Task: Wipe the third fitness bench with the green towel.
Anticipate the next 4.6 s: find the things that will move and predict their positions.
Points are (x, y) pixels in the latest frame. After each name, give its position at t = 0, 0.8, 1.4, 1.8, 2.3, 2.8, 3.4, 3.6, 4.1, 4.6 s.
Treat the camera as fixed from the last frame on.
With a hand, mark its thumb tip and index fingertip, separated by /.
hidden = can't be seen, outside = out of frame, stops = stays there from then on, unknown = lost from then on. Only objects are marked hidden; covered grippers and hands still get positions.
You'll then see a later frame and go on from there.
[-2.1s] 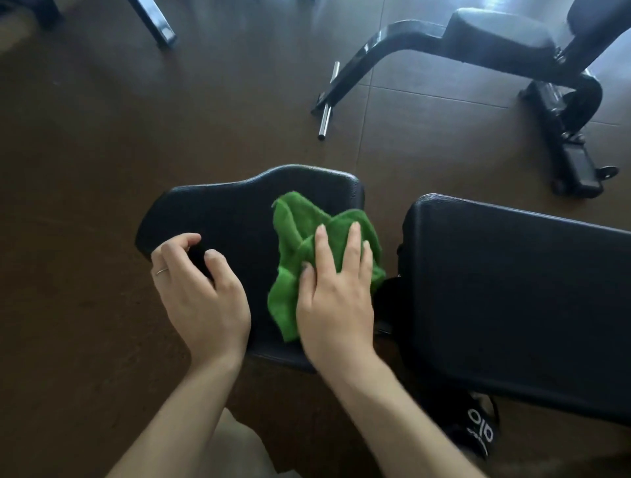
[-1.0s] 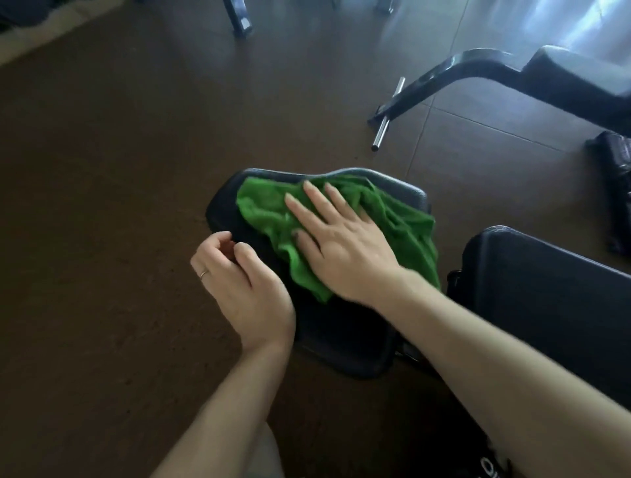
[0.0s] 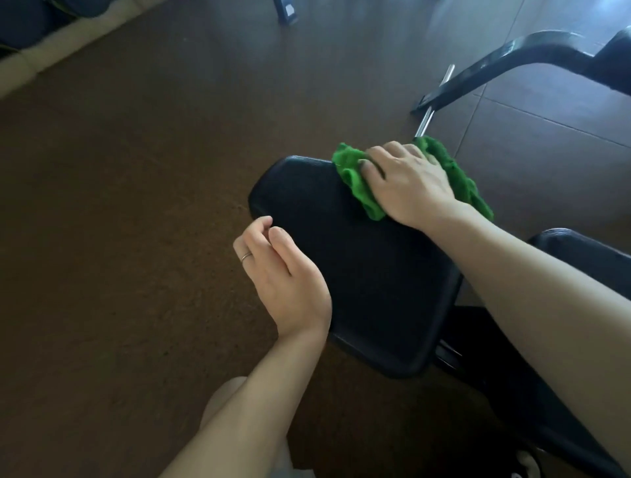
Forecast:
green towel: (406, 179) (308, 208) (347, 261) (372, 293) (423, 256) (423, 210) (338, 234) (338, 217) (328, 181) (350, 172)
left hand: (270, 233)/(273, 222) (219, 266)/(225, 263) (270, 164)/(277, 154) (276, 172)/(273, 155) (276, 170)/(275, 153) (270, 160)/(278, 156) (258, 155)/(275, 176) (258, 167)/(270, 175) (247, 158)/(263, 173) outside/(272, 17)
right hand: (364, 159)/(364, 164) (277, 251)/(250, 208) (298, 277)/(287, 233) (328, 338)/(314, 282) (397, 262)/(411, 222) (378, 186)/(395, 160) (291, 265)/(275, 217) (279, 231)/(266, 188) (274, 162)/(278, 150) (358, 91)/(346, 135)

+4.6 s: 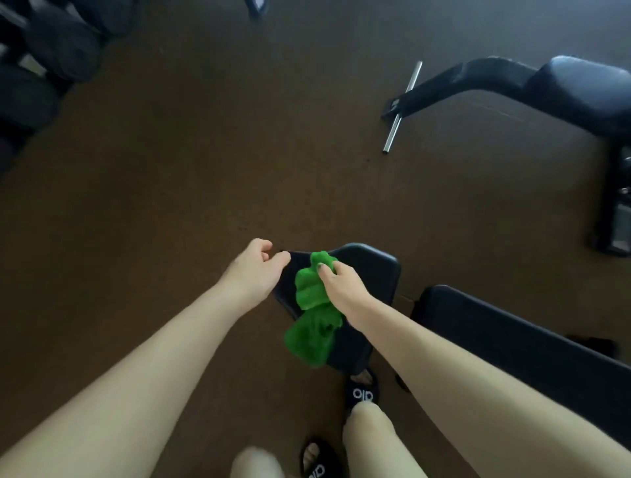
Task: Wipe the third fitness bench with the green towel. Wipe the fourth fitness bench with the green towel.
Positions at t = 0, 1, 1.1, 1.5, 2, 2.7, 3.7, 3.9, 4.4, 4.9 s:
green towel: (315, 307) outside outside outside outside outside (622, 77) (609, 89) (606, 92) (595, 88)
left hand: (286, 248)/(272, 240) outside outside outside outside outside (610, 92)/(602, 83) (616, 93)/(606, 88) (624, 103)/(621, 101) (609, 96)/(600, 98)
right hand: (316, 264)/(314, 278) outside outside outside outside outside outside outside outside outside

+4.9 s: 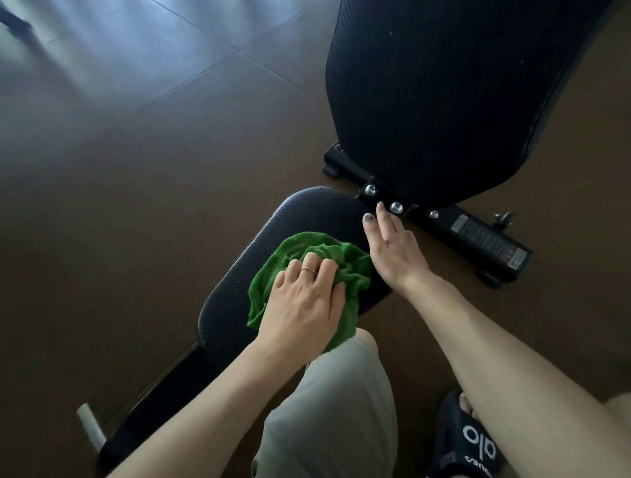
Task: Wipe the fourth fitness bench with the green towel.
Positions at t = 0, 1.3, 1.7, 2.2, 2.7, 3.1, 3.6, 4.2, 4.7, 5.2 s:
green towel: (308, 284) (307, 263) (308, 225) (289, 268) (310, 272) (323, 204) (267, 303) (261, 325) (237, 332) (226, 294)
left hand: (339, 280)/(329, 276) (332, 250)/(319, 250) (330, 201)/(320, 204) (318, 247)/(306, 251) (340, 262)/(328, 260) (347, 176)/(337, 181) (304, 283)/(290, 286) (292, 309)/(282, 313) (257, 312)/(248, 318) (216, 251)/(217, 277)
right hand: (369, 214)/(378, 200) (374, 222)/(376, 205) (364, 214)/(371, 213) (365, 214)/(373, 210) (376, 212)/(375, 206) (378, 210)/(372, 214) (378, 213)/(377, 213) (351, 221)/(380, 208) stops

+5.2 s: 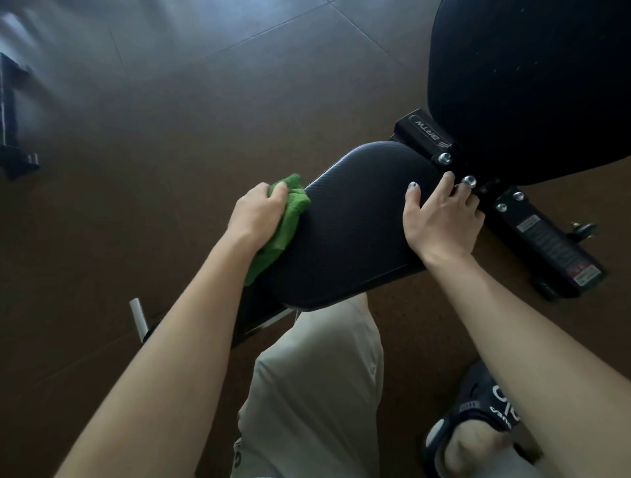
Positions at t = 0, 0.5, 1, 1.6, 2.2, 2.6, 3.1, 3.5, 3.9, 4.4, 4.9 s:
green towel: (279, 225) (279, 273) (399, 246) (407, 247) (410, 248) (555, 72) outside outside outside outside outside
left hand: (280, 181)/(274, 207) (268, 251)/(261, 267) (444, 250)/(430, 242) (451, 245)/(436, 232) (449, 231)/(427, 234) outside/(560, 34) outside outside outside outside unknown
right hand: (415, 184)/(453, 173) (422, 180)/(451, 173) (483, 176)/(443, 180) (490, 209)/(462, 198) outside/(627, 102) outside outside unknown

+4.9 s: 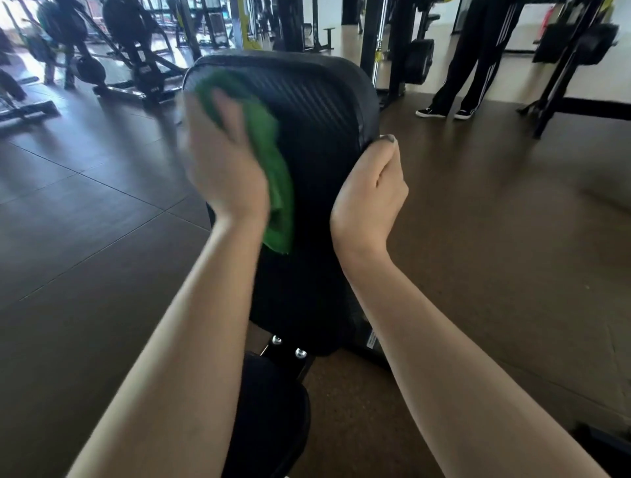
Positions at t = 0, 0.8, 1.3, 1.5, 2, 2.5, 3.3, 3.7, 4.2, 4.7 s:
green towel: (251, 156) (284, 158) (269, 182) (261, 194) (263, 216) (255, 217) (313, 285) (249, 285) (262, 292) (312, 316)
left hand: (203, 98)/(227, 117) (264, 126)/(266, 144) (240, 146)/(246, 162) (230, 154)/(237, 172) (228, 182)/(235, 196) (220, 178)/(229, 195) (290, 259)/(296, 271) (211, 264)/(224, 267) (228, 264)/(239, 280) (290, 302)/(302, 313)
right hand: (386, 149)/(363, 170) (387, 151)/(364, 169) (388, 150)/(366, 172) (388, 149)/(366, 171) (387, 149)/(365, 172) (386, 151)/(366, 173) (370, 232)/(332, 242) (368, 241)/(337, 257) (368, 241)/(345, 267) (370, 241)/(341, 261)

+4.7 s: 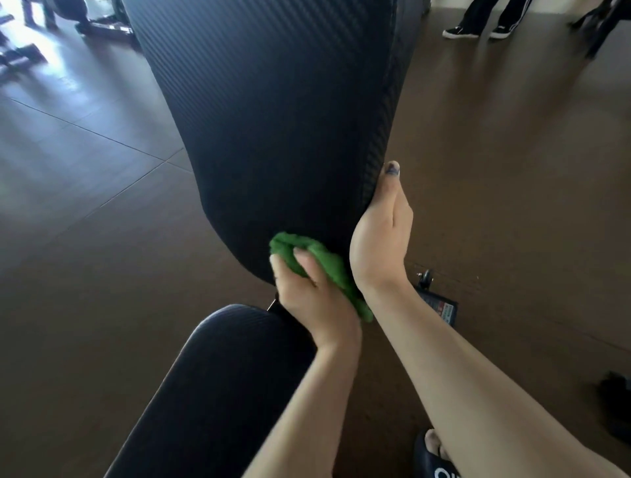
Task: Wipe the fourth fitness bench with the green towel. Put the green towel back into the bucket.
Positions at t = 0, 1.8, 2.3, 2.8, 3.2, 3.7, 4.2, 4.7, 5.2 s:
green towel: (320, 268) hidden hidden (356, 291) (433, 355) outside hidden hidden hidden
right hand: (395, 168)/(356, 199) (394, 175)/(365, 205) (392, 176)/(369, 209) (397, 204)/(383, 214) (399, 249)/(389, 282) outside unknown

